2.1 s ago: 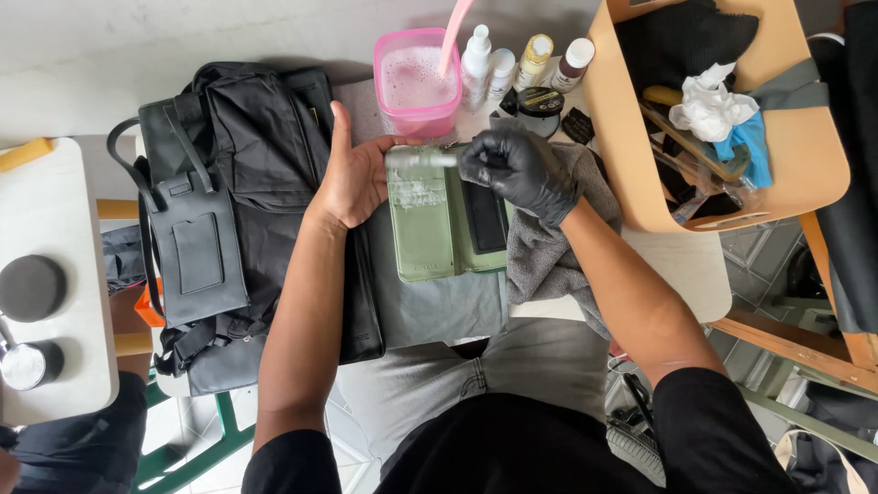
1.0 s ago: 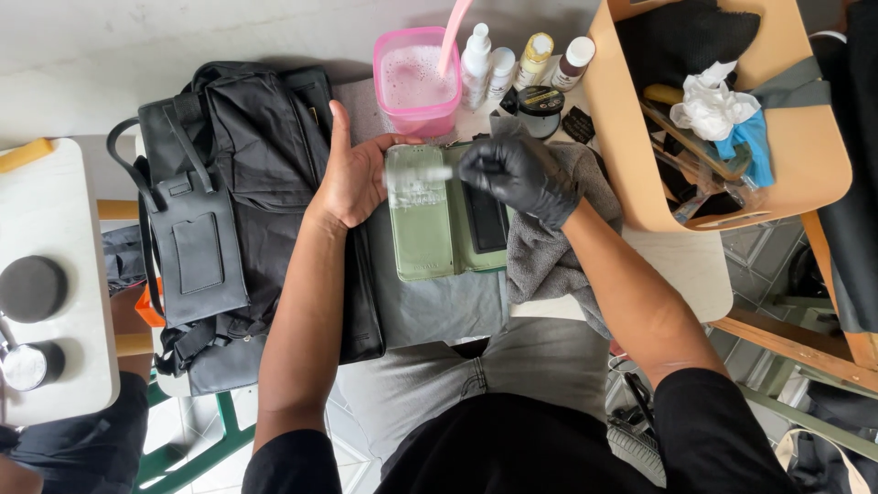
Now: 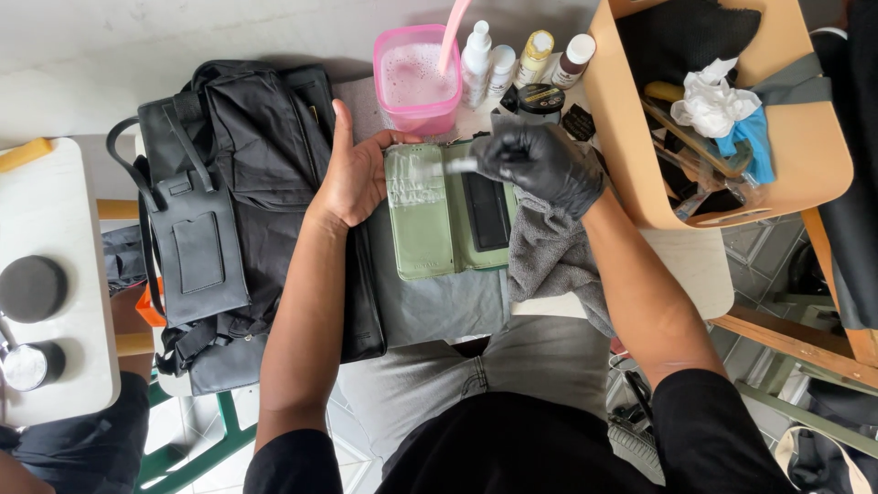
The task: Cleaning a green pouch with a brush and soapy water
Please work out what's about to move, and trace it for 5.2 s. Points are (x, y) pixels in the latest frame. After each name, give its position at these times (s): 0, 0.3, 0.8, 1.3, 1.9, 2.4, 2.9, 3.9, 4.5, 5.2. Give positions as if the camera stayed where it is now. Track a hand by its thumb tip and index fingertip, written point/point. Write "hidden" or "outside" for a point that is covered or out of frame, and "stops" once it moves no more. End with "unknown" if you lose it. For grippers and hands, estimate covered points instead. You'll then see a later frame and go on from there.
small toothbrush: (469, 165) (476, 186) (484, 162) (480, 150) (476, 154) (468, 168) (474, 145) (453, 179) (451, 169) (469, 97)
right hand: (471, 168)/(475, 163) (490, 180)/(491, 173) (499, 160)/(500, 151) (505, 152)/(503, 146) (504, 158)/(498, 153) (483, 164)/(482, 162) (498, 144)/(495, 139) (465, 174)/(467, 177) (463, 174)/(466, 173) (508, 111)/(496, 97)

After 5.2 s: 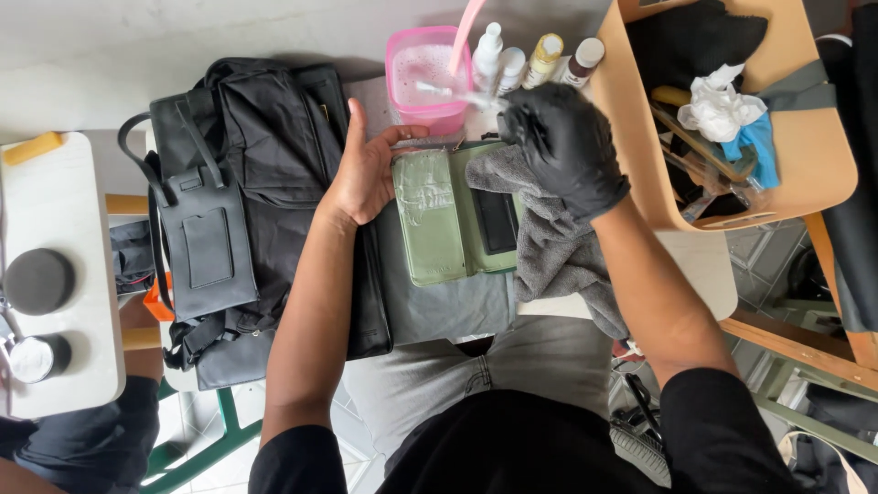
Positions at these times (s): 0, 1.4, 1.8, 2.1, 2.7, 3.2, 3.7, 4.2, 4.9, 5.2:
small toothbrush: (477, 99) (494, 93) (456, 191) (454, 214) (450, 230) (447, 248) (455, 246) (452, 239) (452, 216) (451, 236)
right hand: (516, 112)/(504, 99) (536, 101)/(527, 98) (485, 177)/(480, 165) (471, 208)/(467, 198) (468, 228)/(456, 219) (463, 244)/(455, 235) (474, 243)/(468, 233) (466, 244)/(458, 222) (471, 238)/(454, 214) (457, 242)/(459, 232)

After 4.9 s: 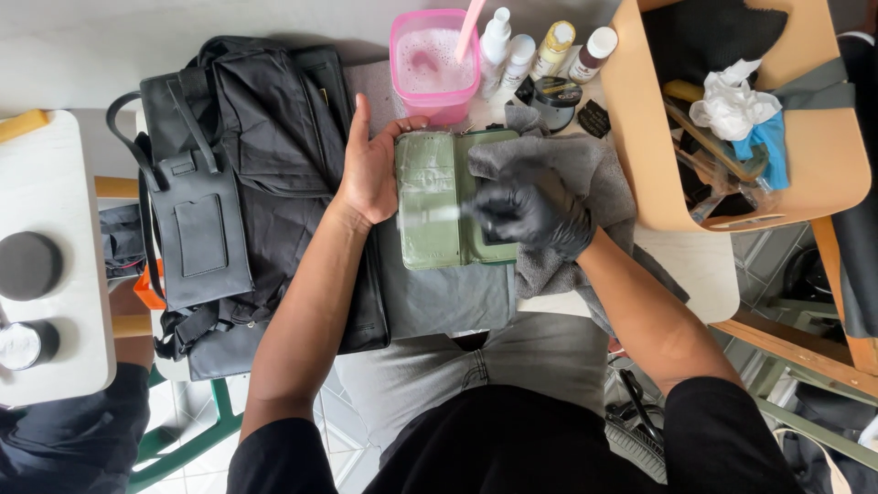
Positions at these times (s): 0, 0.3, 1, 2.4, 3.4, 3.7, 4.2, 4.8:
small toothbrush: (458, 210) (456, 229) (451, 242) (472, 237) (460, 195) (460, 198) (459, 192) (475, 202)
right hand: (476, 233)/(461, 208) (462, 236)/(465, 226) (470, 237)/(465, 239) (487, 235)/(482, 224) (487, 228)/(479, 207) (484, 232)/(478, 212) (480, 202)/(475, 185) (505, 216)/(495, 196)

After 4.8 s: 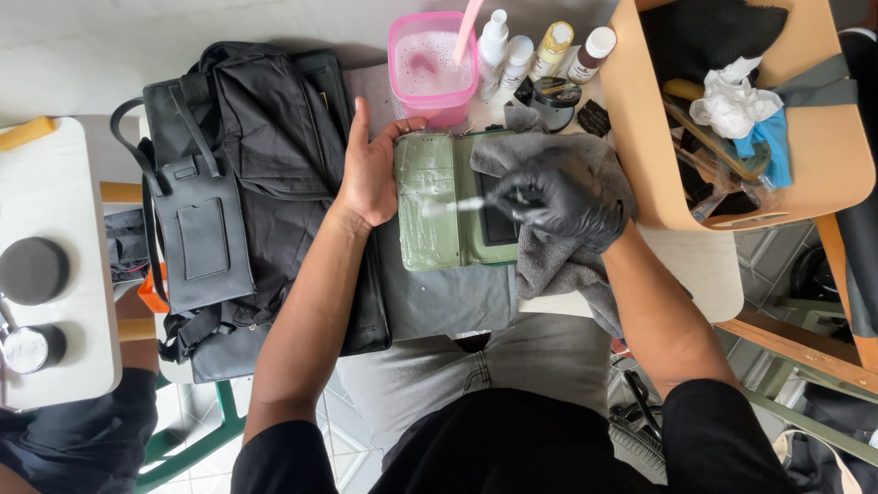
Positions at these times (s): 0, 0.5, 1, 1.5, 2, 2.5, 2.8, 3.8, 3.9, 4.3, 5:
small toothbrush: (475, 203) (482, 196) (493, 224) (496, 219) (496, 233) (490, 229) (486, 243) (467, 244) (465, 234) (461, 218) (493, 187)
right hand: (505, 216)/(494, 196) (498, 204)/(502, 191) (521, 221)/(508, 208) (525, 219)/(515, 204) (516, 234)/(510, 218) (522, 234)/(510, 218) (509, 236)/(505, 222) (496, 241)/(492, 223) (493, 243)/(489, 225) (478, 253)/(476, 234) (513, 191)/(509, 181)

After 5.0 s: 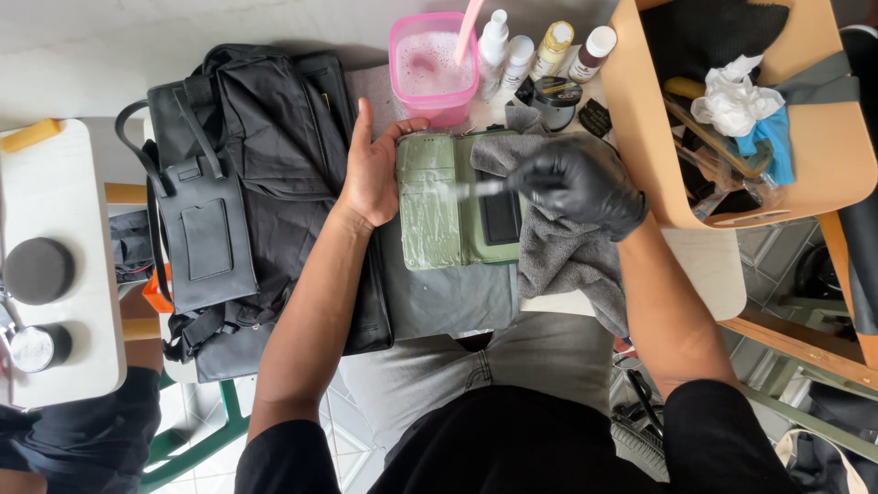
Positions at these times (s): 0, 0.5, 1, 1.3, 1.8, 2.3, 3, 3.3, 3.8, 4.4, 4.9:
small toothbrush: (492, 187) (496, 186) (496, 214) (496, 218) (500, 235) (493, 240) (486, 204) (492, 177) (492, 158) (482, 159) (478, 152)
right hand: (512, 190)/(508, 180) (523, 194)/(516, 177) (520, 236)/(513, 216) (511, 217)/(514, 198) (520, 236)/(518, 220) (511, 241)/(515, 225) (507, 211)/(502, 194) (511, 187)/(509, 171) (507, 169)/(499, 165) (506, 165)/(503, 155) (497, 154)/(492, 150)

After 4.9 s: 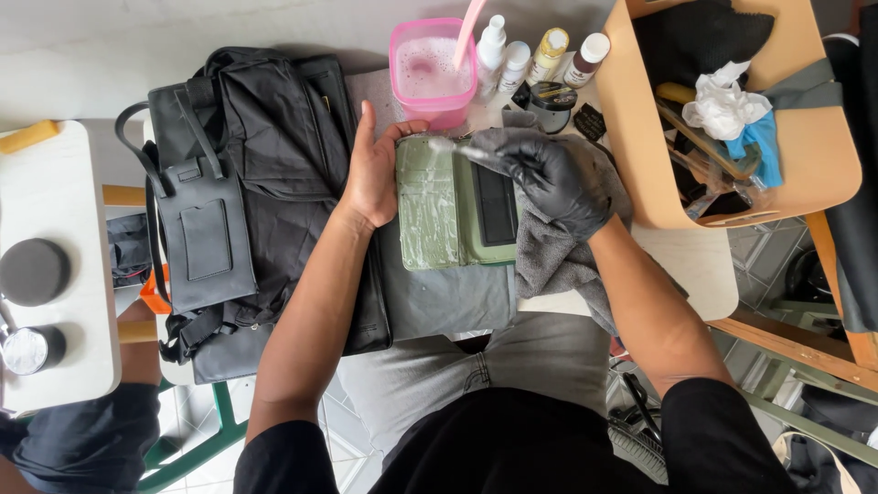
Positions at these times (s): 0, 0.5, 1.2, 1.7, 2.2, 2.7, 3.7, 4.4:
small toothbrush: (477, 154) (459, 201) (454, 150) (454, 151) (450, 182) (453, 249) (471, 204) (485, 231)
left hand: (366, 104)/(427, 126) (362, 104)/(428, 127) (354, 108)/(437, 132) (345, 107)/(442, 130) (341, 110)/(442, 131) (341, 109)/(438, 125) (345, 108)/(435, 124) (356, 110)/(430, 128)
right hand: (496, 156)/(491, 152) (475, 201)/(471, 192) (472, 158)/(469, 148) (466, 192)/(466, 176) (473, 190)/(472, 176) (476, 243)/(465, 222) (494, 215)/(489, 209) (508, 226)/(510, 219)

